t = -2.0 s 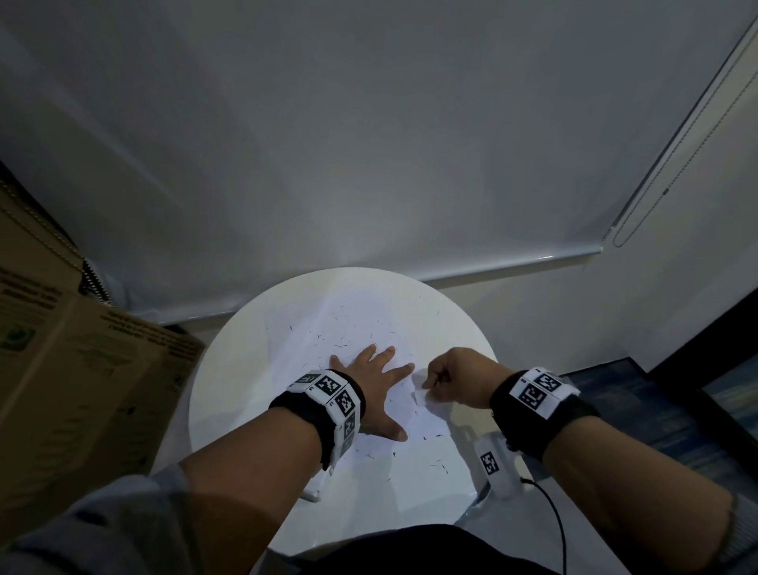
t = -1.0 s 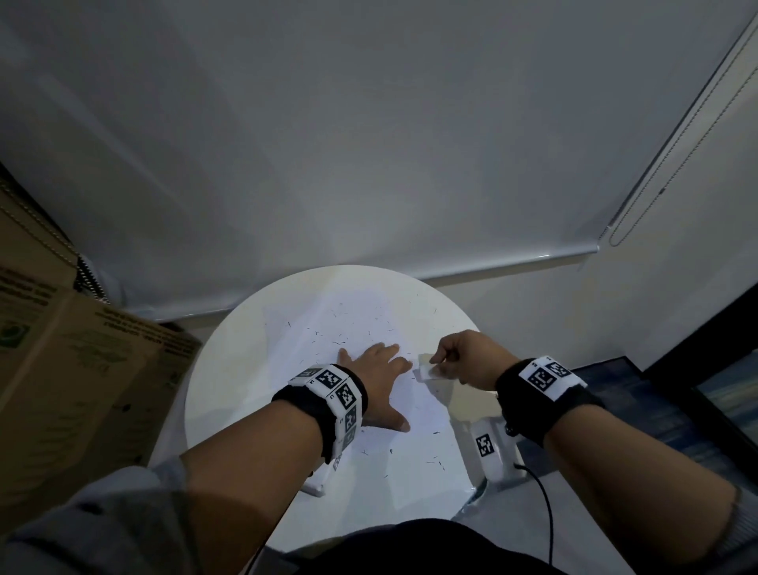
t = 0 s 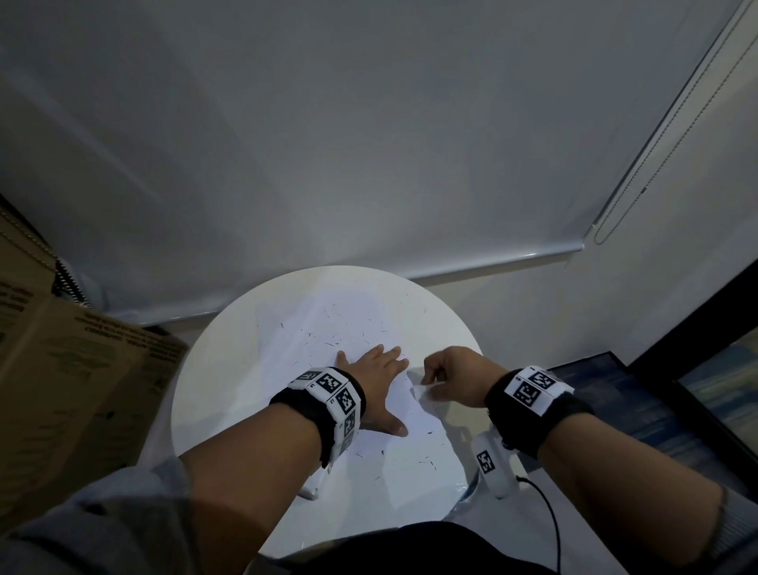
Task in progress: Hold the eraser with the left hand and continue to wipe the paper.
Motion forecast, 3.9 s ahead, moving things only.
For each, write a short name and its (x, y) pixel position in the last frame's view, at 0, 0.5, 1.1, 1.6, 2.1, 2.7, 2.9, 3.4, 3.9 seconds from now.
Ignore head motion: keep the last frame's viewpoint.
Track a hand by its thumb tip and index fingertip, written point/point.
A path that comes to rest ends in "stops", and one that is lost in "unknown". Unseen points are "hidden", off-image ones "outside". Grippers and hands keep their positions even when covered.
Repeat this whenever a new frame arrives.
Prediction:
small white eraser: (419, 390) (422, 409) (433, 414) (428, 424) (409, 383) (414, 390) (412, 390) (413, 421) (413, 426)
left hand: (404, 431)/(405, 357) (404, 431)/(405, 357) (404, 430)/(404, 357) (404, 431)/(405, 357) (404, 430)/(404, 357) (369, 431)/(389, 355) stops
right hand: (431, 392)/(426, 388) (431, 403)/(428, 400) (440, 410)/(436, 407) (431, 417)/(430, 415) (415, 384)/(415, 380) (419, 388)/(417, 380) (417, 389)/(416, 380) (418, 418)/(415, 412) (414, 417)/(416, 416)

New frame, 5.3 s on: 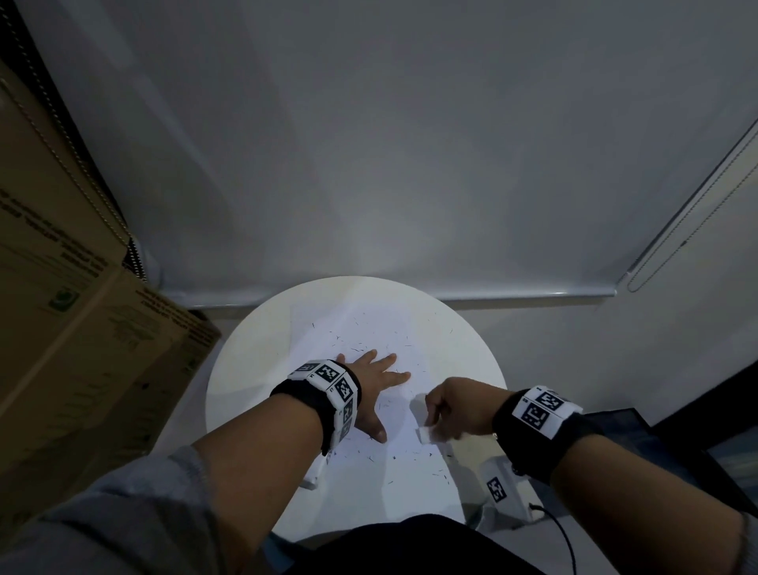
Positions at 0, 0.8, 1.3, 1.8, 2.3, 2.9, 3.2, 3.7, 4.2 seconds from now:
small white eraser: (425, 435) (437, 416) (434, 419) (432, 423) (399, 376) (414, 390) (421, 399) (438, 411) (424, 438)
left hand: (380, 437)/(407, 369) (384, 412)/(405, 377) (388, 404)/(389, 352) (364, 418)/(361, 344) stops
right hand: (435, 438)/(435, 433) (443, 417)/(451, 413) (438, 412)/(439, 406) (441, 414)/(438, 409) (413, 378)/(413, 376) (436, 389)/(427, 388) (442, 399)/(437, 397) (456, 412)/(453, 408) (438, 433)/(438, 427)

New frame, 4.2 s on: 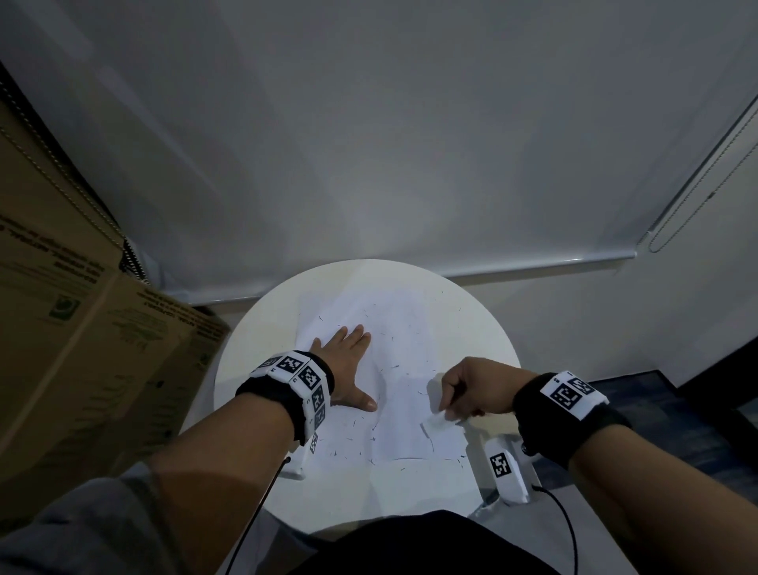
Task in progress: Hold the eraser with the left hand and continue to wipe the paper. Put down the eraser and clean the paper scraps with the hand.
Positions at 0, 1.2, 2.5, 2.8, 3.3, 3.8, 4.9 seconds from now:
small white eraser: (435, 423) (371, 383) (269, 319) stops
left hand: (373, 405)/(367, 331) (366, 393)/(361, 391) (318, 367)/(309, 325) (337, 396)/(317, 344) (343, 375)/(309, 330) (336, 362)/(312, 321) (358, 349)/(350, 313)
right hand: (449, 417)/(448, 411) (379, 382)/(382, 384) (379, 428)/(395, 370) (377, 432)/(396, 370) (376, 433)/(394, 370) (375, 436)/(395, 370) (375, 445)/(396, 370)

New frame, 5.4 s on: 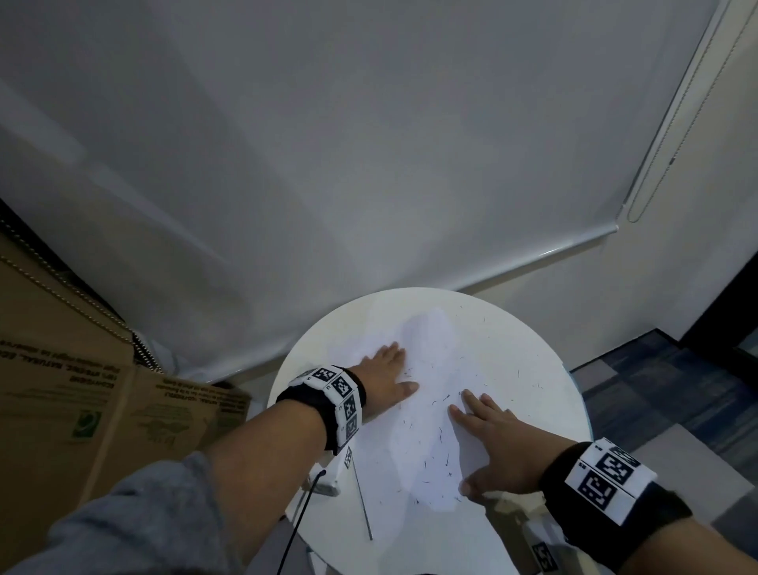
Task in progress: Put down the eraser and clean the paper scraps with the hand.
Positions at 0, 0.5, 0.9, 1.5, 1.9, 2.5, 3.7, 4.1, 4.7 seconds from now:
dark paper scraps: (428, 421) (428, 421) (428, 421) (428, 421) (437, 392) (433, 386) (466, 370) stops
left hand: (412, 382)/(395, 346) (398, 358)/(368, 332) (393, 358)/(366, 325) (421, 410)/(409, 355) (371, 449)/(360, 366) stops
right hand: (454, 483)/(447, 397) (456, 484)/(447, 397) (457, 488)/(447, 399) (457, 482)/(448, 398) (398, 498)/(393, 409) (396, 459)/(397, 395) (369, 446)/(374, 385) (407, 452)/(411, 387) (402, 449)/(409, 384)

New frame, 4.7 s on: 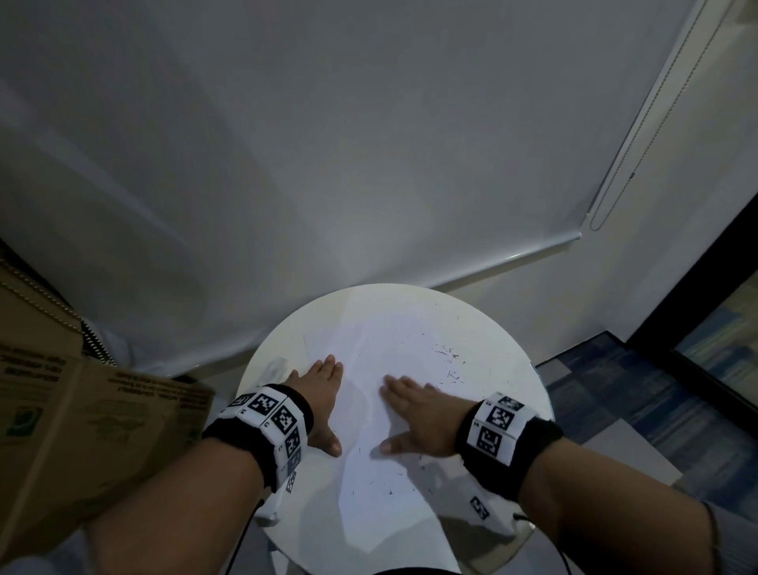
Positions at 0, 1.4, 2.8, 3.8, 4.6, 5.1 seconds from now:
dark paper scraps: (445, 368) (421, 400) (446, 395) (453, 364) stops
left hand: (338, 448)/(338, 358) (339, 448)/(339, 358) (337, 449)/(339, 357) (337, 441)/(337, 356) (377, 431)/(371, 374) (390, 392)/(373, 351)
right hand: (376, 446)/(385, 380) (373, 367)/(392, 326) (399, 368)/(419, 328) (411, 452)/(412, 373) (417, 477)/(409, 378) (418, 474)/(409, 378)

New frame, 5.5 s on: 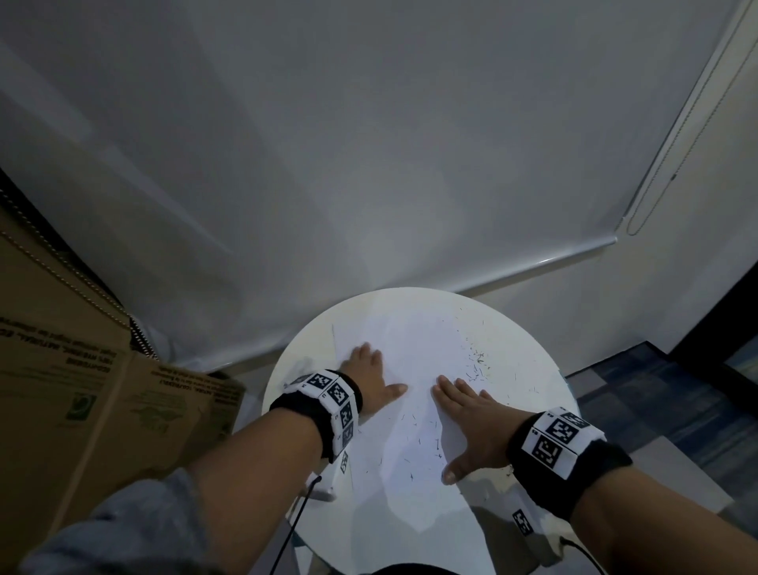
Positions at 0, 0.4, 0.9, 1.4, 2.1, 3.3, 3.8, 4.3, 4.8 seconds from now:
left hand: (401, 385)/(375, 349) (392, 381)/(354, 346) (393, 392)/(364, 349) (398, 414)/(376, 361) (359, 456)/(364, 361) (348, 447)/(359, 357) (366, 452)/(373, 367) (355, 453)/(367, 366) (352, 454)/(367, 368)
right hand: (439, 477)/(431, 380) (439, 479)/(432, 380) (439, 479)/(432, 381) (440, 478)/(432, 381) (387, 522)/(377, 433) (419, 479)/(419, 399) (432, 452)/(446, 384) (419, 450)/(429, 379) (427, 441)/(439, 370)

